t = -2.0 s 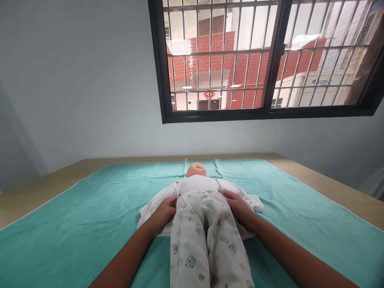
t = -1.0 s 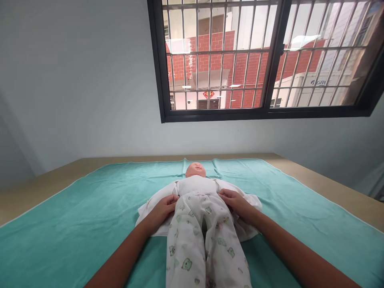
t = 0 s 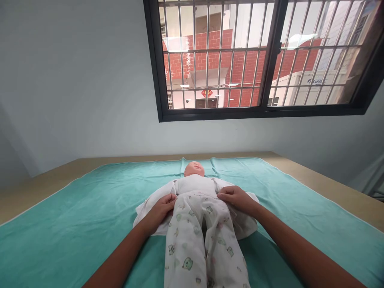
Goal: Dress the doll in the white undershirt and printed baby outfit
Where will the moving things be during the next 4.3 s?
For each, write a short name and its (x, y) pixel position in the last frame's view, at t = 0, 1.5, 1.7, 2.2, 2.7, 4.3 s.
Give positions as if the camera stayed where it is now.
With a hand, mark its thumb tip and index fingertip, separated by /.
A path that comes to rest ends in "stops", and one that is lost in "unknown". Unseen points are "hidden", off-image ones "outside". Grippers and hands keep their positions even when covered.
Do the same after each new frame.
printed baby pants: (202, 231) (201, 217) (201, 216) (201, 219) (204, 217) (202, 215)
left hand: (180, 199)/(179, 205) (177, 190)/(179, 193) (178, 190)/(180, 197) (181, 195)/(184, 198) (191, 203)/(189, 197) (182, 194)/(193, 200)
right hand: (218, 195)/(225, 201) (211, 184)/(214, 187) (213, 189)/(217, 194) (215, 197)/(215, 198) (215, 198)/(214, 196) (212, 197)/(213, 195)

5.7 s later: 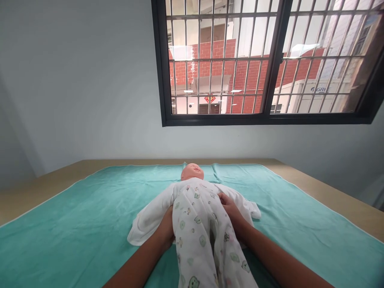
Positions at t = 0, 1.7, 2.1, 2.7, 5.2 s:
left hand: (186, 205)/(192, 208) (190, 203)/(195, 201) (188, 208)/(191, 208) (177, 198)/(182, 196) (176, 239)/(183, 244)

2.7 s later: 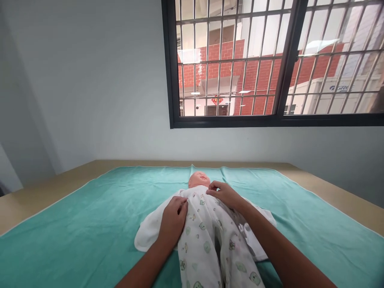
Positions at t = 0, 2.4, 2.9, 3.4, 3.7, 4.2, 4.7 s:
printed baby jacket: (155, 223) (155, 223) (155, 223) (155, 223) (168, 225) (168, 226) (160, 230)
left hand: (185, 202)/(191, 200) (185, 247)/(191, 252) (174, 273)/(183, 277) (176, 238)/(177, 248) (158, 203)/(152, 211) (156, 201)/(151, 212) (166, 200)/(172, 207)
right hand: (208, 191)/(210, 192) (224, 255)/(212, 235) unknown

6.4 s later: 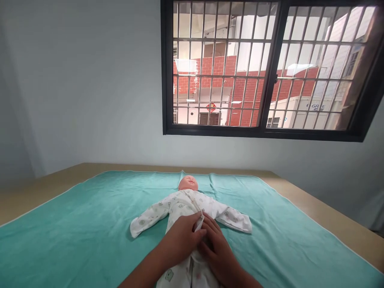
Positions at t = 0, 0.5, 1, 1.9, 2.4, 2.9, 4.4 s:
printed baby jacket: (190, 208) (186, 220) (184, 220) (186, 220) (189, 215) (186, 216) (188, 224)
left hand: (207, 231)/(209, 231) (153, 206)/(153, 204) (138, 214)/(138, 216) (154, 211)/(155, 210) (185, 247)/(187, 246) (181, 244)/(178, 253) (179, 267)/(177, 272)
right hand: (196, 240)/(191, 219) (210, 223)/(204, 216) (183, 189)/(187, 192) (200, 229)/(199, 223) (198, 247)/(194, 249) (194, 250)/(191, 254) (199, 196)/(196, 193)

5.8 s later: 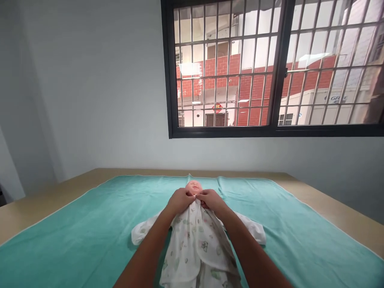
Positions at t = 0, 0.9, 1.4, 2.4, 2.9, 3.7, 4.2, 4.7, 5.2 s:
left hand: (195, 197)/(192, 202) (196, 196)/(196, 194) (198, 199)/(198, 194) (190, 198)/(191, 199) (193, 213)/(194, 211) stops
right hand: (196, 197)/(199, 201) (198, 199)/(198, 200) (194, 205)/(195, 202) (195, 200)/(201, 203) (199, 213)/(200, 213) (202, 210)/(199, 213) (203, 211)/(198, 212) (200, 213)/(198, 212) (199, 214)/(197, 212)

